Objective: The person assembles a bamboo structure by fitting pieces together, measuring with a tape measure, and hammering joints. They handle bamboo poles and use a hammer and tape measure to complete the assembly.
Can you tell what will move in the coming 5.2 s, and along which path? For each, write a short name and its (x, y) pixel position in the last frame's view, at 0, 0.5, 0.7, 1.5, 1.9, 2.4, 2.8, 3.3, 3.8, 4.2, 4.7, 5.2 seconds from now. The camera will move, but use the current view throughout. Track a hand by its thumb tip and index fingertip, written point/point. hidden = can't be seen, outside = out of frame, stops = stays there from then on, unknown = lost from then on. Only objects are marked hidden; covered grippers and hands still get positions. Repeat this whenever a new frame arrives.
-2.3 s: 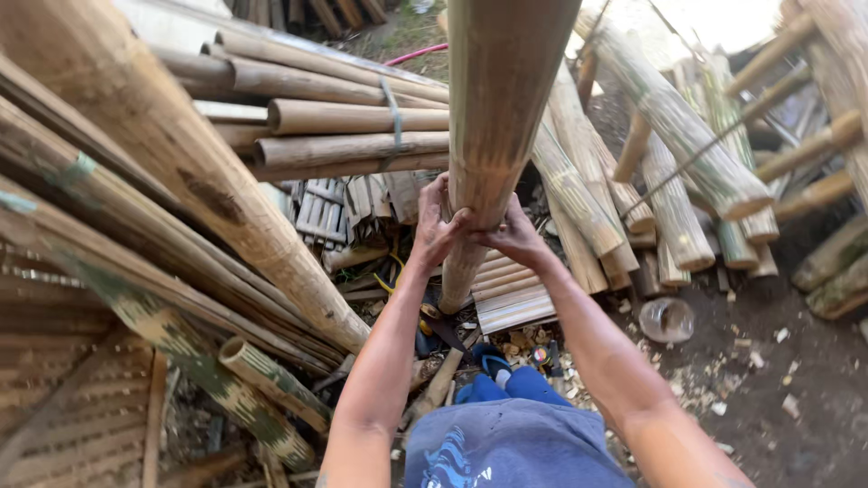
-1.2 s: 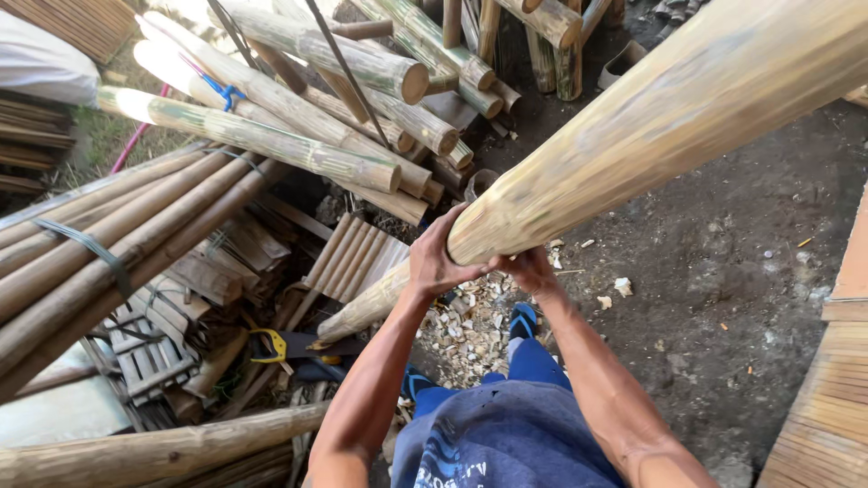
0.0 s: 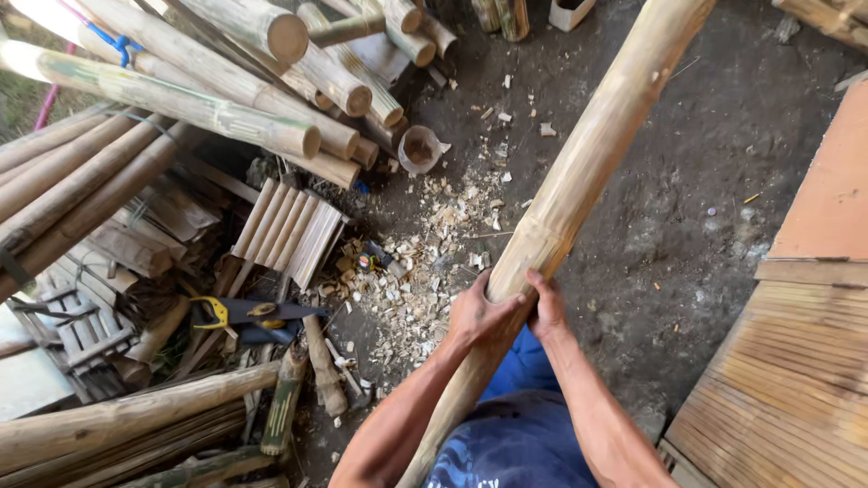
long bamboo pole: (540, 244) (586, 194) (585, 179) (569, 200) (567, 232) (515, 240) (508, 225) (519, 161) (544, 121) (461, 227) stops
left hand: (521, 308)/(490, 281) (587, 247)/(544, 238) (596, 225)/(552, 218) (572, 278)/(535, 256) (571, 305)/(538, 278) (512, 297)/(489, 273) (494, 297)/(474, 277) (531, 196)/(520, 184) (557, 147)/(545, 137) (592, 77)/(579, 68) (582, 112)/(566, 123) (669, 207)/(657, 226)
right hand: (533, 278)/(523, 269) (581, 238)/(564, 244) (589, 214)/(569, 223) (574, 211)/(560, 217) (591, 222)/(563, 242) (535, 224)/(516, 239) (515, 233)/(516, 246) (536, 141)/(537, 144) (549, 124)/(548, 128) (574, 101)/(571, 108) (580, 68)/(575, 79) (606, 109)/(601, 117)

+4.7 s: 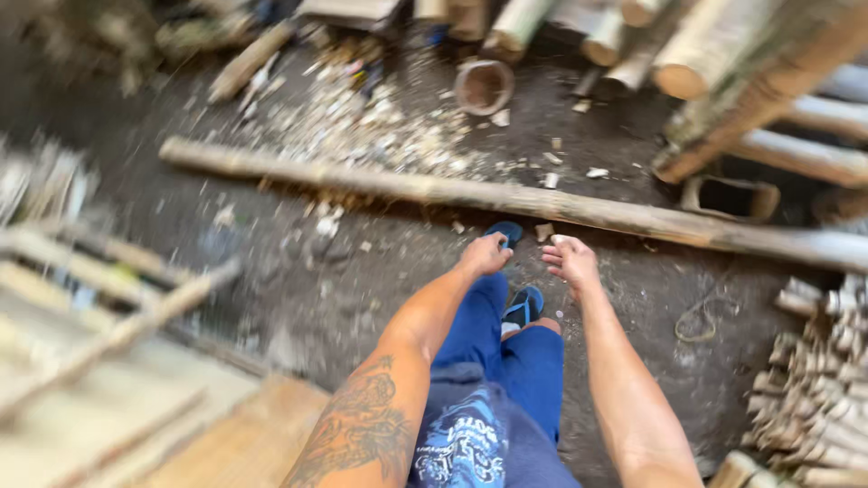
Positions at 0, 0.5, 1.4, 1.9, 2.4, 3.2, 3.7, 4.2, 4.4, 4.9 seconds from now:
long bamboo pole: (522, 202) (522, 202) (522, 202) (522, 202) (522, 202) (424, 188) (402, 199) (397, 189) (386, 180) (408, 169)
left hand: (510, 254)/(503, 240) (387, 351)/(379, 343) (233, 264)/(235, 261) (191, 264)/(201, 268) (230, 186)/(240, 199) (370, 171)/(391, 173) (360, 189)/(363, 187) (371, 184)/(388, 170) (348, 183)/(367, 161) (369, 150)/(358, 180)
right hand: (561, 240)/(553, 238) (474, 272)/(476, 270) (261, 179)/(277, 184) (131, 158)/(150, 158) (153, 134)/(163, 137) (349, 165)/(355, 190) (342, 164)/(348, 193) (336, 157)/(346, 190) (311, 154)/(326, 179) (328, 142)/(336, 176)

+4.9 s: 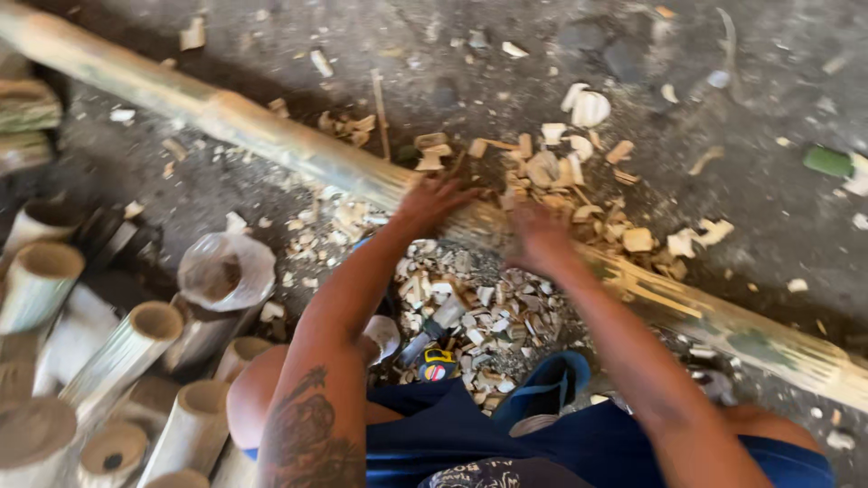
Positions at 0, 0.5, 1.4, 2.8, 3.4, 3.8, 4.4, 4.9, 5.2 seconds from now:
long bamboo pole: (434, 206) (493, 228) (514, 255) outside outside outside outside outside (840, 430)
left hand: (443, 239)/(477, 191) (487, 265)/(526, 217) (533, 291)/(560, 247) outside outside unknown
right hand: (505, 272)/(511, 205) (550, 292)/(558, 229) (575, 321)/(591, 266) outside outside unknown

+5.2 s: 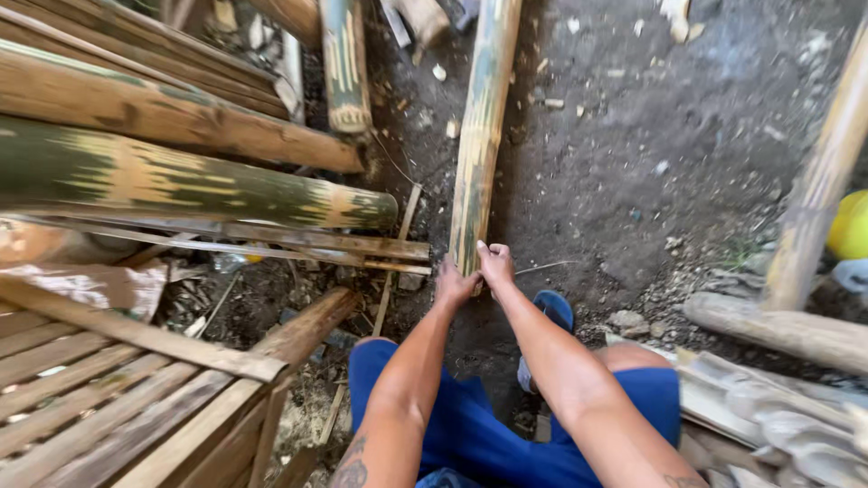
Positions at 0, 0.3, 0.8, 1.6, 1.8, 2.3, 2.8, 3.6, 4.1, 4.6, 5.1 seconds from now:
long bamboo pole: (494, 41) (493, 55) (442, 38) outside outside outside outside (423, 12) outside (483, 53) (493, 64)
left hand: (487, 272)/(450, 252) (477, 275)/(443, 252) (379, 302)/(389, 261) (400, 335)/(333, 285) (407, 326)/(381, 286) (457, 333)/(396, 256) (440, 299)/(413, 263) (449, 285)/(423, 200) (442, 274)/(377, 196) (432, 279)/(433, 236) (447, 302)/(444, 260)
right hand: (477, 242)/(489, 246) (470, 254)/(482, 254) (457, 267)/(436, 238) (487, 292)/(416, 215) (499, 293)/(421, 223) (531, 322)/(536, 207) (501, 316)/(468, 214) (555, 241)/(491, 184) (518, 300)/(492, 183) (426, 236)/(490, 196) (440, 251)/(491, 228)

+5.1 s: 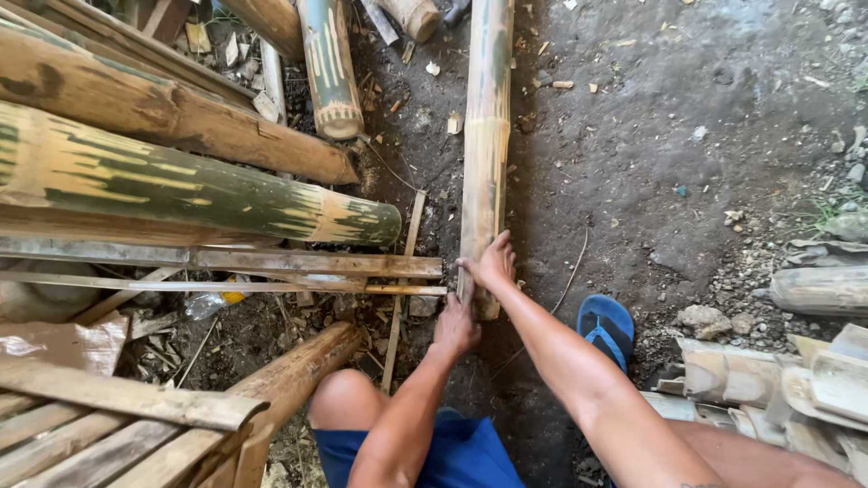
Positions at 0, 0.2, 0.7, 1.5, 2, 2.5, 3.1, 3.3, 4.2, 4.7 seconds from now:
long bamboo pole: (491, 47) (486, 48) (485, 63) outside stops
left hand: (470, 323)/(461, 271) (499, 299)/(445, 269) (503, 308)/(448, 282) (545, 249)/(508, 243) outside outside outside outside outside outside
right hand: (455, 261)/(512, 228) (455, 260)/(510, 226) (459, 265)/(511, 225) (662, 16)/(631, 37) outside outside outside outside outside outside

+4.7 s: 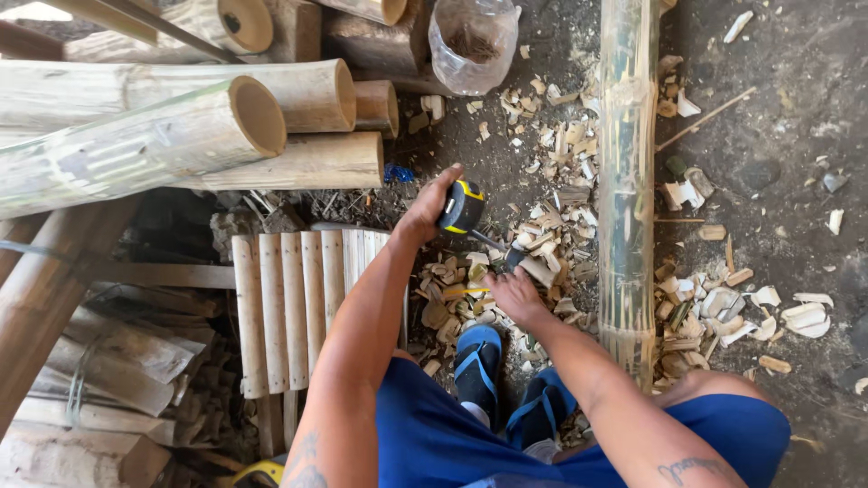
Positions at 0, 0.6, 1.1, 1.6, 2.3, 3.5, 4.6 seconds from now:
black and yellow tape measure: (461, 207) (564, 195) (740, 214) (732, 241) (637, 219) (605, 372) outside
yellow pencil: (476, 290) (671, 150) (865, 232) outside (583, 458) outside outside
left hand: (457, 161)/(469, 179) (614, 137)/(583, 151) (812, 256)/(744, 227) (751, 286)/(741, 280) (634, 265)/(623, 253) (628, 413)/(607, 403) outside
right hand: (501, 286)/(496, 276) (636, 193)/(633, 187) (798, 262)/(798, 260) outside (581, 436)/(573, 424) outside/(613, 486) outside

